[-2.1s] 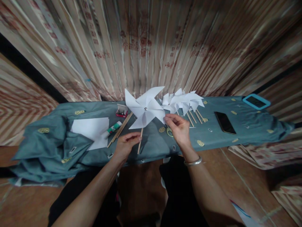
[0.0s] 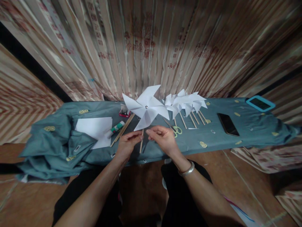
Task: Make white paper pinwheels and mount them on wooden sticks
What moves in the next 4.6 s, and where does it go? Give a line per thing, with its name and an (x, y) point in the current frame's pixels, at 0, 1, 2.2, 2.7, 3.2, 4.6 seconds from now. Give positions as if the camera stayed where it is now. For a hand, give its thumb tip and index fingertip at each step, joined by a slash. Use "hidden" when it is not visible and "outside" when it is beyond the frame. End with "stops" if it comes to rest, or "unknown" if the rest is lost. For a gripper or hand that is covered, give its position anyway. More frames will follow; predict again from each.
right hand: (147, 130)/(149, 134) (165, 120)/(166, 122) (149, 130)/(154, 135) (143, 132)/(146, 138) (176, 116)/(176, 117) (160, 124)/(161, 127)

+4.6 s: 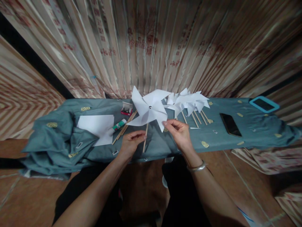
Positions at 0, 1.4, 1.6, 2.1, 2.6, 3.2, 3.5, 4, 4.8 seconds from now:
white paper pinwheel on a wooden stick: (150, 108) (151, 108) (152, 109) (150, 108) (156, 111) (149, 107) stops
right hand: (163, 122)/(163, 125) (148, 129)/(150, 134) (147, 129)/(148, 134) (165, 120)/(165, 128) (176, 115)/(175, 116) (164, 122)/(165, 123) (158, 125)/(159, 126) (150, 129)/(154, 132) (154, 126)/(156, 133)

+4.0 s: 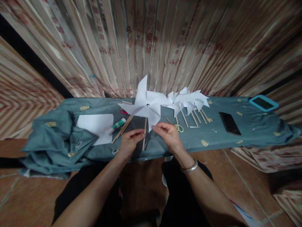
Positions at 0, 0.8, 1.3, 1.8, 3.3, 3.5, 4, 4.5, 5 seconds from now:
white paper pinwheel on a wooden stick: (148, 106) (147, 105) (155, 111) (151, 109) (153, 106) (155, 105) (165, 101) (168, 96) (164, 103)
left hand: (148, 134)/(145, 131) (147, 134)/(143, 131) (150, 139)/(147, 135) (148, 137)/(145, 133) (152, 134)/(148, 131) (154, 133)/(151, 130) (164, 129)/(161, 125) (156, 127)/(155, 125) (131, 126)/(134, 123)
right hand: (150, 127)/(154, 130) (154, 124)/(155, 132) (175, 115)/(174, 113) (167, 119)/(167, 122) (150, 127)/(155, 133) (151, 126)/(154, 130) (162, 121)/(161, 124) (173, 112)/(173, 113) (171, 113)/(173, 113)

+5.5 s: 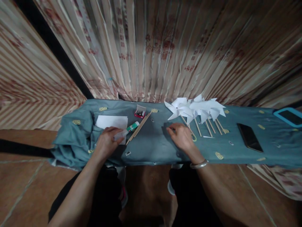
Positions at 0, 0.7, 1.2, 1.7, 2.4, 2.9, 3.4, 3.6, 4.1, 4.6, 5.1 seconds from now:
square white paper sheet: (112, 124) (112, 128) (112, 128) (111, 127) (111, 127) (112, 126) (116, 130) (122, 128) (157, 141) (158, 139) (154, 136)
green and white glue stick: (131, 129) (131, 129) (124, 126) (131, 120) stops
left hand: (123, 137)/(124, 131) (118, 140)/(121, 140) (114, 135)/(114, 137) (112, 135)/(113, 130) (118, 139)/(121, 138) (116, 137)/(117, 137) (113, 137)/(117, 134) (115, 137)/(114, 125) (160, 157)/(164, 156) (163, 150)/(165, 150) (148, 147)/(148, 134)
right hand: (168, 128)/(168, 129) (145, 136)/(144, 136) (132, 125)/(128, 121) (125, 142)/(124, 139) (132, 140)/(131, 138) (136, 141)/(133, 138) (144, 142)/(142, 141) (148, 140)/(146, 137) (177, 146)/(173, 132) (171, 152)/(168, 149) (162, 134)/(160, 133)

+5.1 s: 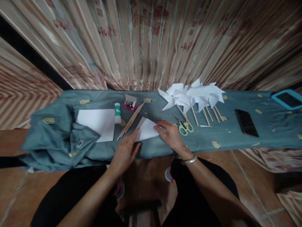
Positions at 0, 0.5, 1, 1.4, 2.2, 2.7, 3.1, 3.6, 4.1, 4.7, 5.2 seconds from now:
square white paper sheet: (147, 131) (144, 129) (144, 129) (143, 129) (143, 129) (142, 129) (146, 130) (145, 131) (147, 131) (159, 126) (153, 133)
left hand: (139, 143)/(139, 129) (148, 151)/(150, 139) (148, 155)/(149, 140) (148, 156)/(149, 141) (149, 158)/(149, 142) (149, 159)/(149, 142) (146, 156)/(149, 142) (129, 166)/(134, 150) (130, 163)/(134, 150) (161, 144)/(173, 136) (151, 148)/(154, 149)
right hand: (155, 127)/(154, 126) (153, 124)/(152, 124) (152, 124)/(151, 123) (151, 125)/(149, 121) (150, 124)/(147, 121) (146, 130)/(147, 119) (161, 128)/(164, 117) (168, 126)/(167, 118) (163, 133)/(162, 130) (171, 142)/(168, 143) (167, 139)/(158, 134)

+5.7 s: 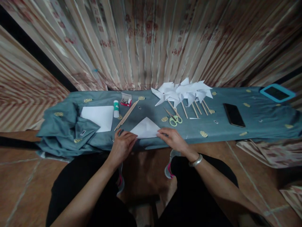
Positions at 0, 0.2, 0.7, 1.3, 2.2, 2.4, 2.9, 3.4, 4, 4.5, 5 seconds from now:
left hand: (136, 138)/(138, 138) (136, 132)/(138, 128) (147, 144)/(152, 133) (140, 133)/(141, 134) (152, 142)/(153, 129) (153, 142)/(153, 128) (153, 142)/(152, 129) (153, 143)/(152, 129) (150, 144)/(151, 130) (132, 149)/(133, 134) (133, 149)/(132, 134)
right hand: (157, 134)/(156, 137) (157, 131)/(156, 133) (158, 130)/(157, 126) (160, 130)/(159, 134) (160, 128)/(161, 130) (159, 128)/(161, 129) (159, 127)/(160, 129) (156, 128)/(159, 123) (157, 130)/(160, 120) (170, 131)/(166, 127) (160, 122)/(159, 118)

